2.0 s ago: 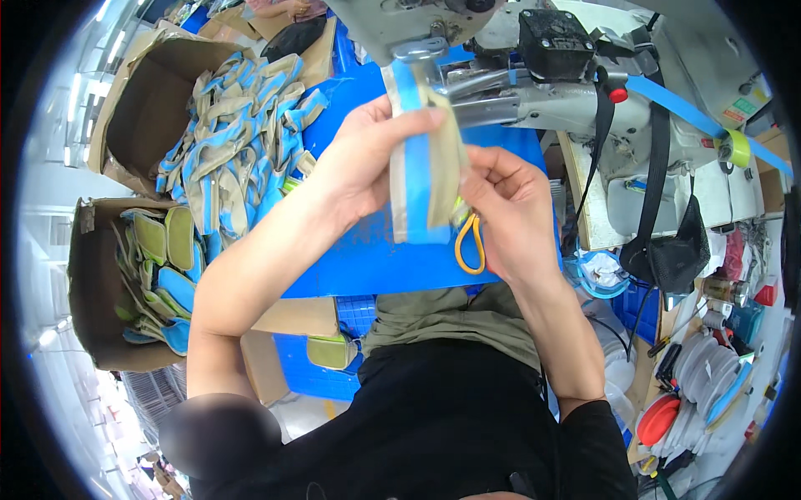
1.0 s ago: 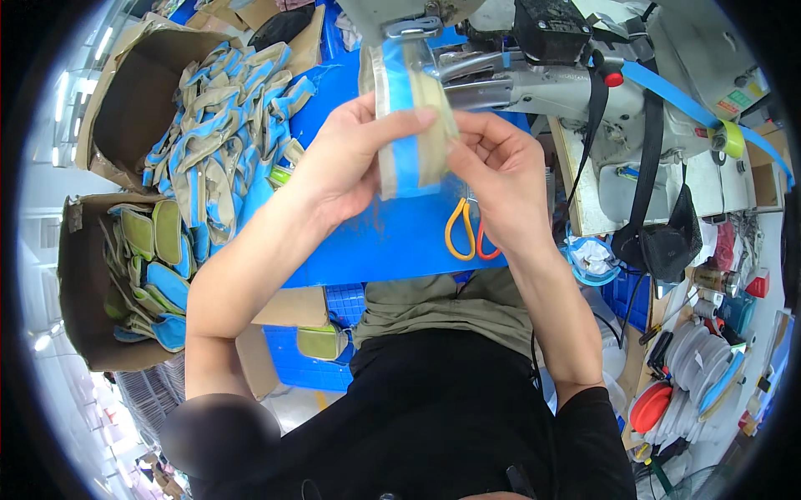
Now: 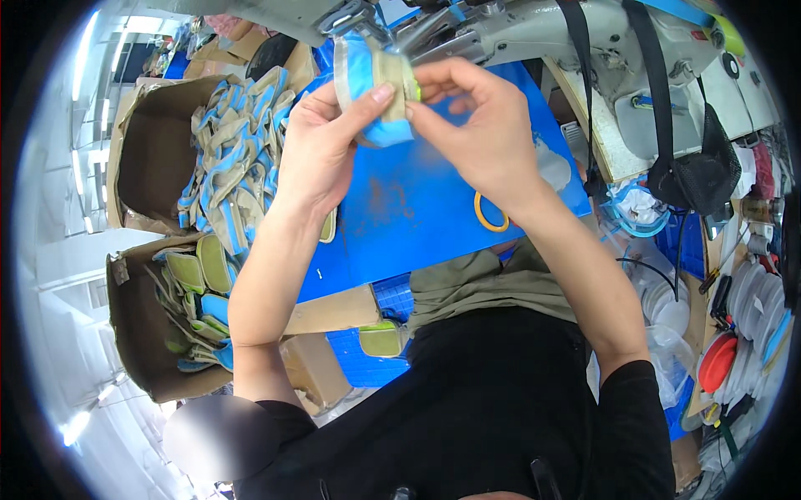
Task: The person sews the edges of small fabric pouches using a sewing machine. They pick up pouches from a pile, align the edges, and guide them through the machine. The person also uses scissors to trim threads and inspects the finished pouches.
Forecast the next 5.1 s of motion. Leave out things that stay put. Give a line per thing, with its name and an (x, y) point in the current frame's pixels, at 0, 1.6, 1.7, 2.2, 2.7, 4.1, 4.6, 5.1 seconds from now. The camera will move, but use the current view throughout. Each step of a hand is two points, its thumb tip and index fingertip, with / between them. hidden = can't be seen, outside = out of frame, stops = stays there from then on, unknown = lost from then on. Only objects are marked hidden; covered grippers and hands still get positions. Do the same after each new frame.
blue and beige pouch with green mesh panel: (374, 90) (381, 86) (383, 85) (391, 100) (379, 110) (394, 101) (384, 114) (388, 111)
left hand: (383, 88)/(392, 80) (395, 88)/(392, 68) (404, 86)/(398, 66) (396, 77)/(395, 65) (348, 87)/(375, 81) (399, 67)/(404, 67) (363, 74)/(384, 73) (387, 88)/(395, 85)
right hand: (412, 112)/(416, 83) (415, 107)/(417, 85) (419, 108)/(420, 84) (417, 94)/(417, 74) (408, 116)/(405, 93) (425, 116)/(415, 88) (418, 116)/(408, 92) (425, 128)/(417, 107)

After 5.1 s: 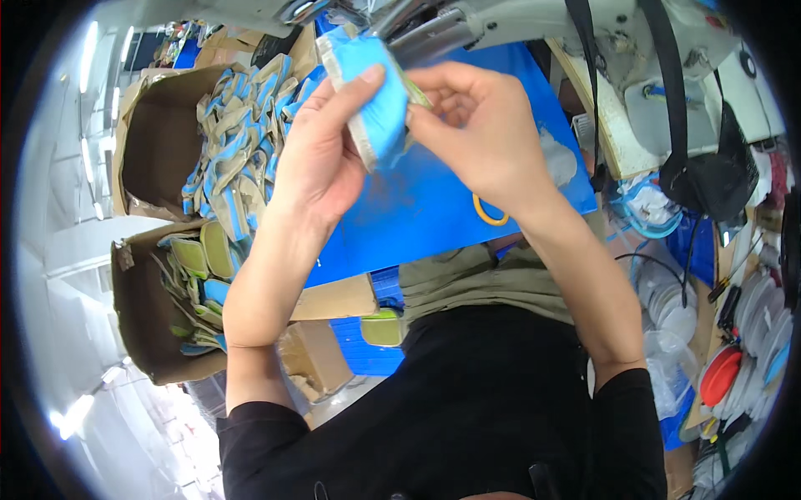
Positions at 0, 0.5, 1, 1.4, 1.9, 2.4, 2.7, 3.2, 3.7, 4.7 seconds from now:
blue and beige pouch with green mesh panel: (370, 97) (379, 85) (371, 82) (371, 99) (370, 92) (357, 92) (366, 82) (366, 84) (368, 77) (390, 86)
left hand: (368, 73)/(379, 69) (390, 62)/(394, 59) (366, 78)/(370, 68) (336, 65)/(368, 60) (378, 76)/(377, 60) (360, 70)/(365, 60) (358, 73)/(360, 58) (357, 66)/(357, 50) (384, 73)/(366, 50) (393, 52)/(381, 34)
right hand: (409, 115)/(402, 92) (412, 108)/(407, 88) (401, 91)/(401, 59) (402, 88)/(403, 63) (408, 94)/(405, 69) (393, 98)/(395, 79) (411, 91)/(399, 77) (413, 89)/(402, 77) (400, 105)/(406, 78) (410, 108)/(413, 76)

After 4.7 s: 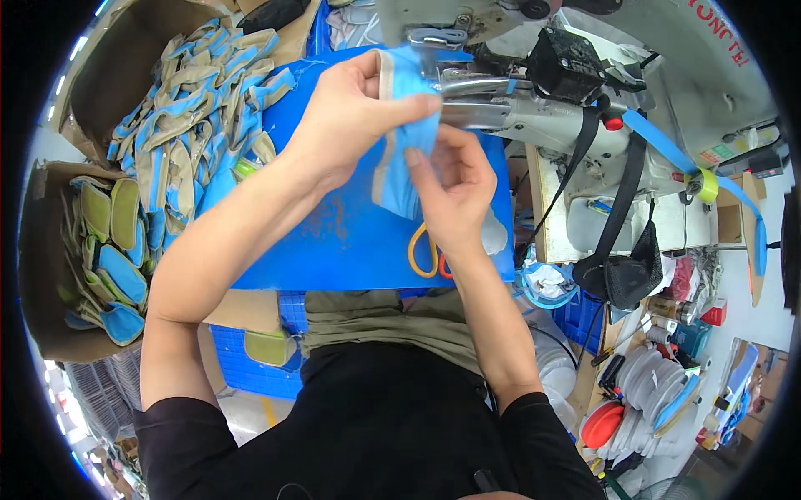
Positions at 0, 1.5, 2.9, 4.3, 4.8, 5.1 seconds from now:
blue and beige pouch with green mesh panel: (405, 130) (384, 144) (402, 152) (406, 148) (408, 104) (412, 90)
left hand: (434, 106)/(424, 79) (399, 91)/(406, 83) (425, 96)/(414, 72) (409, 79)/(409, 73) stops
right hand: (408, 155)/(425, 129) (404, 153)/(417, 121) (595, 111)/(564, 112) (434, 143)/(422, 114) (437, 123)/(429, 111) (695, 166)/(700, 138)

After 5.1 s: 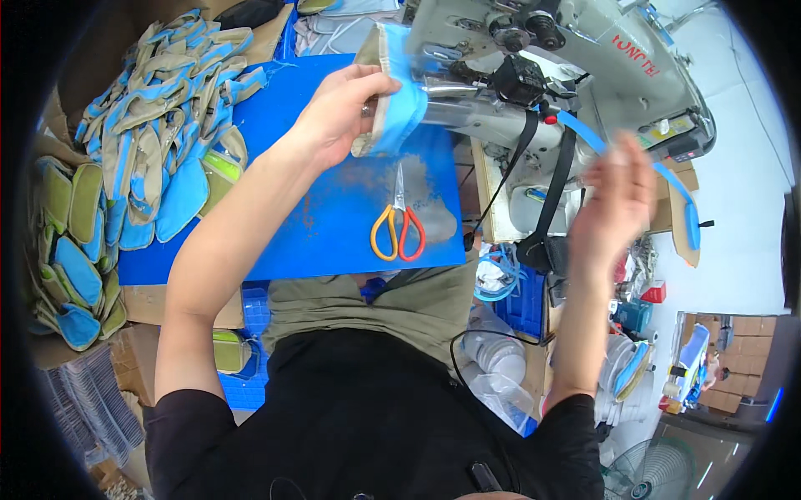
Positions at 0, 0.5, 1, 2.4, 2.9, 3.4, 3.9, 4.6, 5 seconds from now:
blue and beige pouch with green mesh panel: (393, 92) (395, 93) (303, 145) (330, 201) (330, 201) (330, 201) (339, 212) (358, 309) (366, 320)
left hand: (396, 81)/(397, 78) (401, 75)/(407, 85) (303, 148)/(306, 151) unknown
right hand: (613, 149)/(618, 130) (719, 126)/(708, 125) (551, 207)/(562, 200) (419, 234)/(422, 201) unknown

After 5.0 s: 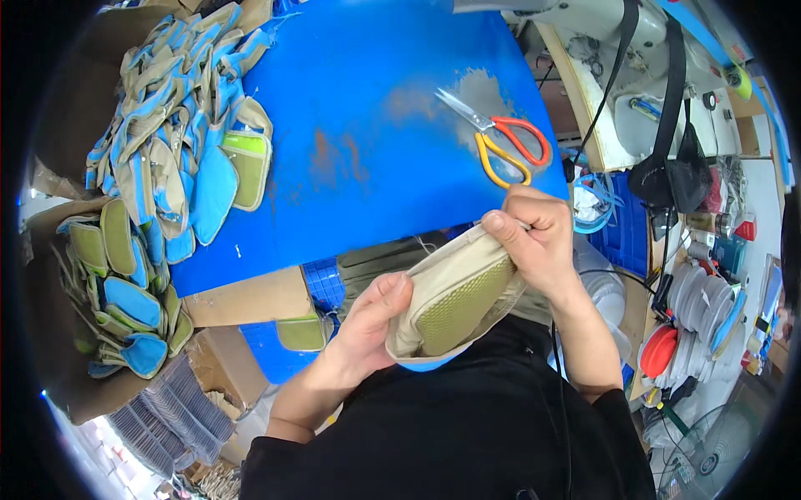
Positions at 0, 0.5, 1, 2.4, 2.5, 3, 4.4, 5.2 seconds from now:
blue and beige pouch with green mesh panel: (456, 297) (477, 262) (455, 264) (493, 259) (492, 254) (481, 242) (501, 211) (474, 219)
left hand: (400, 276)/(447, 275) (480, 233)/(482, 260) (413, 229)/(419, 207) (460, 254)/(484, 251) (453, 243)/(479, 242) (420, 183)/(443, 188) (407, 213)/(406, 171) (418, 242)/(397, 206)
right hand: (479, 220)/(514, 237) (512, 226)/(522, 224) (495, 244)/(523, 277) (562, 180)/(559, 214) (568, 177)/(561, 209) (576, 188)/(550, 197) (633, 190)/(580, 151) (568, 213)/(547, 189)

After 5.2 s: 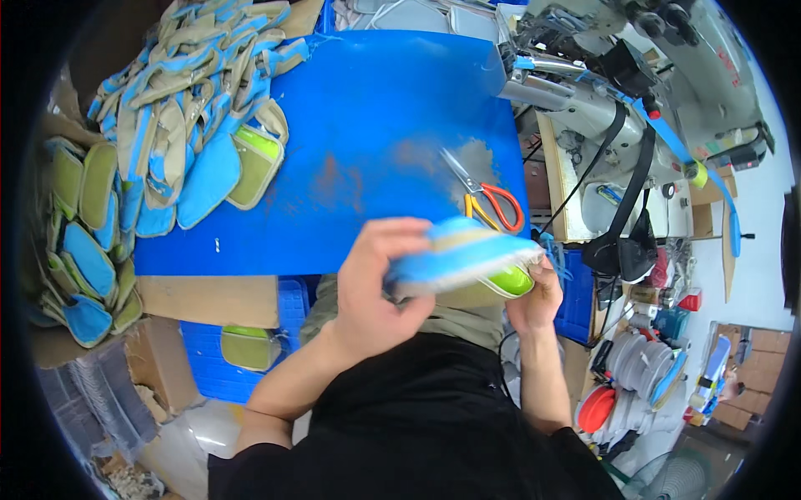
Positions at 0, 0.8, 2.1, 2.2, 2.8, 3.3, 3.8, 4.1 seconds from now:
blue and beige pouch with green mesh panel: (466, 260) (390, 169) hidden hidden hidden hidden hidden hidden
scissors with red and yellow handles: (478, 194) (478, 194) (576, 162) (573, 154) (539, 154) (520, 202) (435, 177) (435, 177)
left hand: (422, 270)/(422, 234) (343, 180)/(321, 149) (505, 79)/(501, 72) (505, 80)/(501, 74) (506, 73)/(495, 63) (526, 80)/(509, 69) (341, 199)/(336, 186) (276, 192)/(271, 182)
right hand: (536, 268)/(519, 248) (485, 274)/(496, 257) (600, 198)/(549, 136) (603, 189)/(546, 134) (530, 195)/(531, 142) (485, 249)/(519, 196) (475, 269)/(474, 219) (542, 435)/(578, 441)

